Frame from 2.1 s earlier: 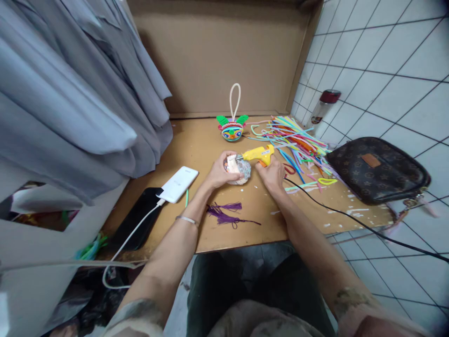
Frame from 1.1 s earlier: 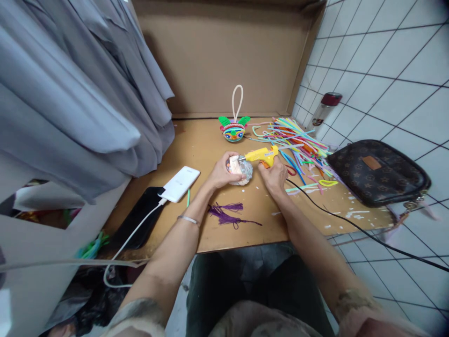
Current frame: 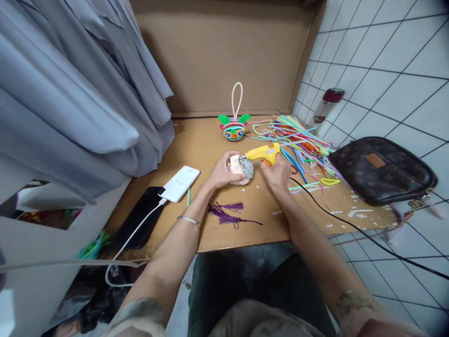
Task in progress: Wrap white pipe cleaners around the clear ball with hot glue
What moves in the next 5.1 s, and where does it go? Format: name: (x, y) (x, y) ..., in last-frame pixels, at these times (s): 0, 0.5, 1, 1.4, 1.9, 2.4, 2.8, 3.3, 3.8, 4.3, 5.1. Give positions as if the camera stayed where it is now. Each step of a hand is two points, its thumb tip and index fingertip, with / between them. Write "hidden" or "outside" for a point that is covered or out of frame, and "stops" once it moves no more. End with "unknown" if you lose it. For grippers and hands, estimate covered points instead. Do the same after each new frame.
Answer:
yellow hot glue gun: (265, 153) (264, 153) (265, 152) (264, 153) (265, 153) (266, 154) (265, 154) (265, 154) (266, 153) (277, 149) (287, 159)
right hand: (263, 162)/(270, 159) (263, 163)/(269, 160) (264, 162)/(269, 158) (264, 163)/(269, 160) (264, 162)/(270, 160) (266, 162)/(271, 159) (265, 163)/(270, 160) (264, 162)/(269, 159) (265, 161)/(269, 159) (270, 156)/(280, 154) (287, 158)/(295, 155)

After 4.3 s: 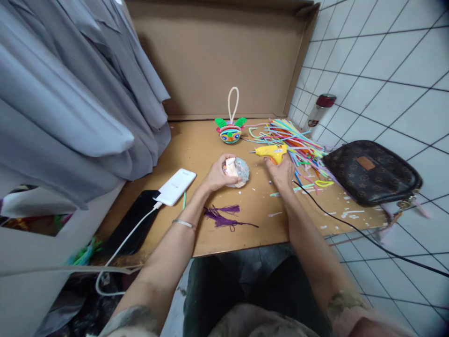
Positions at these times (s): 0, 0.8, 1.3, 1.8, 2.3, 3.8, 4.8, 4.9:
yellow hot glue gun: (272, 152) (282, 162) stops
left hand: (241, 180)/(235, 159) (241, 180)/(235, 159) (242, 181)/(239, 162) (242, 181)/(237, 160) (241, 181)/(237, 160) (246, 179)/(242, 159) (248, 183)/(241, 166) (248, 190)/(242, 165)
right hand: (266, 159)/(275, 156) (282, 161)/(290, 158) (237, 176)/(233, 165) (247, 167)/(243, 168) stops

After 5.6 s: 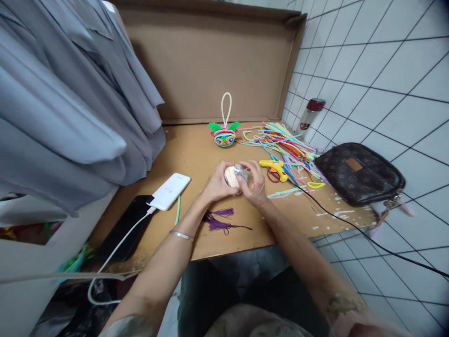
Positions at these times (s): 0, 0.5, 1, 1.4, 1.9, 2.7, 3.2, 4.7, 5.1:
yellow hot glue gun: (275, 167) (275, 167) (275, 167) (275, 167) (274, 162) (253, 158) stops
right hand: (240, 177)/(239, 166) (236, 177)/(237, 165) (234, 181)/(232, 167) (253, 168)/(256, 160) (272, 168)/(281, 165) (252, 165)/(259, 162) stops

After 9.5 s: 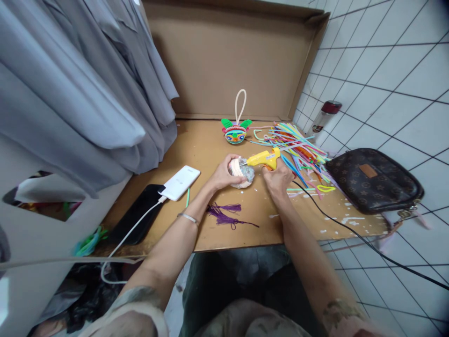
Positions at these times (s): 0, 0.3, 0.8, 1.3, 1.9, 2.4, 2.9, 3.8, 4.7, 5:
yellow hot glue gun: (265, 158) (267, 157) (266, 157) (265, 157) (279, 166) (280, 162) (278, 166) (284, 168) stops
right hand: (267, 167)/(270, 164) (267, 166)/(271, 165) (267, 166)/(271, 164) (264, 165)/(270, 164) (278, 171)/(288, 167) (278, 168)/(288, 165) (275, 161)/(275, 157) (251, 169)/(247, 168) (246, 172)/(244, 174) (246, 173)/(244, 174)

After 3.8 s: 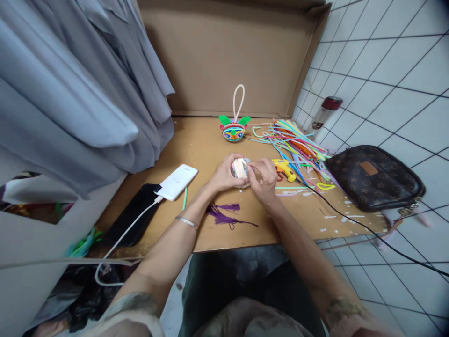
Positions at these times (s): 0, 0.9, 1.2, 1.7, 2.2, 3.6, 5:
clear ball with white pipe cleaner band: (241, 171) (240, 170) (240, 170) (240, 169) (241, 169) (245, 172) (229, 158)
left hand: (245, 180)/(243, 160) (243, 179)/(242, 159) (244, 179)/(242, 159) (244, 180)/(242, 159) (244, 178)/(242, 159) (249, 188)/(249, 160) (215, 145)/(233, 149)
right hand: (249, 167)/(245, 167) (245, 171)/(243, 172) (245, 172)/(242, 172) (244, 172)/(242, 176) (244, 173)/(242, 175) (249, 169)/(246, 171) (252, 165)/(254, 149)

